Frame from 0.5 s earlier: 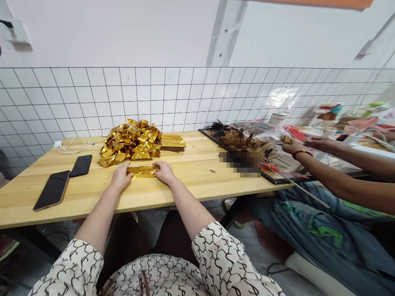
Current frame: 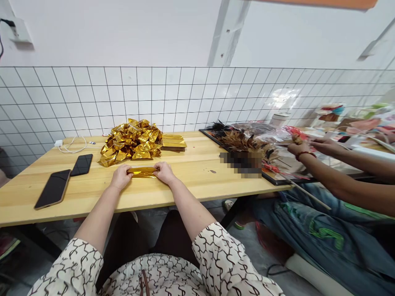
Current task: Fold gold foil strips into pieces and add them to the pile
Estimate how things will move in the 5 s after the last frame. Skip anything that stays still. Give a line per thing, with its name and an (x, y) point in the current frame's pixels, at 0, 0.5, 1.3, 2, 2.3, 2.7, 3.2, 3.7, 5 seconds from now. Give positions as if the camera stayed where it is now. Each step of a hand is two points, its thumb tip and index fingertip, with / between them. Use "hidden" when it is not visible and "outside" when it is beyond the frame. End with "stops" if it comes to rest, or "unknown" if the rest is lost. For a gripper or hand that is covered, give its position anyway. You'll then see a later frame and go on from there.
left hand: (130, 174)/(133, 172) (129, 176)/(134, 176) (132, 178)/(134, 179) (147, 181)/(142, 182) (142, 176)/(141, 180) (142, 173)/(138, 176) (140, 173)/(137, 176) (133, 174)/(129, 176) (128, 174)/(131, 164)
right hand: (154, 172)/(151, 172) (158, 173)/(150, 173) (156, 175)/(149, 177) (146, 170)/(143, 170) (145, 172)/(144, 173) (144, 173)/(148, 173) (145, 173)/(148, 173) (151, 172)/(154, 173) (157, 173)/(150, 165)

